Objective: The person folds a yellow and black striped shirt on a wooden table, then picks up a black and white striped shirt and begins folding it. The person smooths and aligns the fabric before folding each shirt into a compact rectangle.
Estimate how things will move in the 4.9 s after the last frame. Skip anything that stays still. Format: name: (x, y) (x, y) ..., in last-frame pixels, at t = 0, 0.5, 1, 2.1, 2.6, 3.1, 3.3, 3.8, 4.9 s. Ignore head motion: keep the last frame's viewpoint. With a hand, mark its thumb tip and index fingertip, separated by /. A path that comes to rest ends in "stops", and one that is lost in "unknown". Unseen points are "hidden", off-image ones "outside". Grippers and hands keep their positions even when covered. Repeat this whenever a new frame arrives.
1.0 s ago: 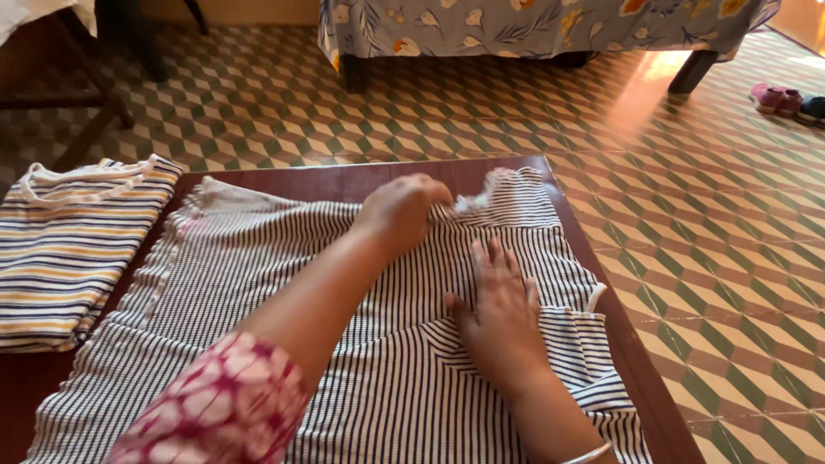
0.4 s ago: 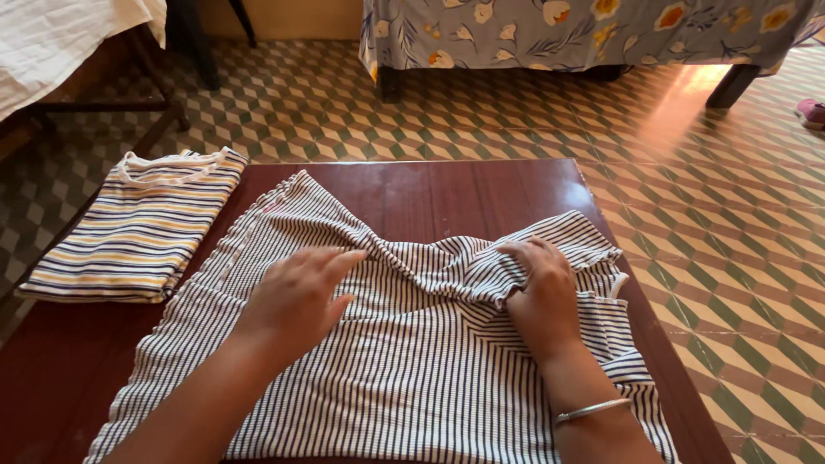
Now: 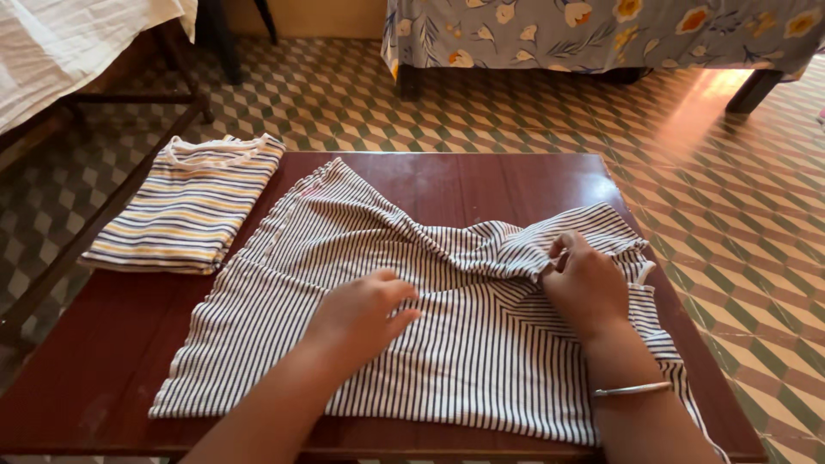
black and white striped shirt: (419, 316) (410, 314) (398, 306) (399, 291) (393, 288) (395, 290) (394, 287) (392, 295) (398, 297)
left hand: (417, 317)/(408, 302) (480, 320)/(474, 286) (482, 315)/(485, 278) (483, 319)/(484, 301) (468, 289)/(481, 277) (475, 300)/(476, 269) (462, 314)/(481, 287) (488, 309)/(475, 303) (378, 316)/(361, 263)
right hand: (548, 264)/(557, 253) (554, 306)/(562, 262) (565, 327)/(572, 288) (638, 335)/(622, 289) (634, 388)/(619, 331) (660, 390)/(625, 366) (675, 387)/(660, 385) (593, 351)/(596, 334) (523, 392)/(508, 326)

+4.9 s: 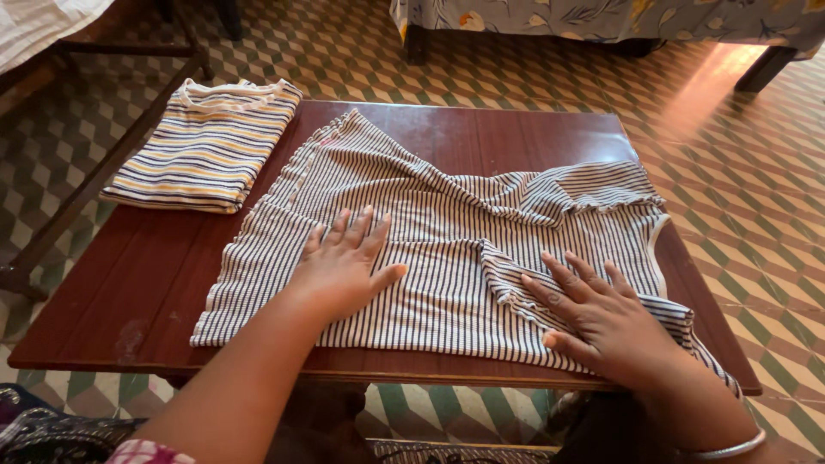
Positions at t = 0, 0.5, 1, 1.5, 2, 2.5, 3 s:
black and white striped shirt: (423, 249) (429, 254) (437, 257) (455, 270) (442, 272) (438, 281) (440, 278)
left hand: (403, 266)/(385, 217) (389, 281)/(371, 226) (340, 193)/(355, 171) (372, 159)/(392, 148) (319, 175)/(317, 170) (303, 252)/(301, 234) (339, 218)/(325, 189)
right hand: (543, 338)/(529, 278) (558, 253)/(556, 207) (549, 232)/(554, 213) (570, 221)/(572, 206) (616, 199)/(617, 190) (585, 255)/(577, 237) (583, 215)/(579, 186)

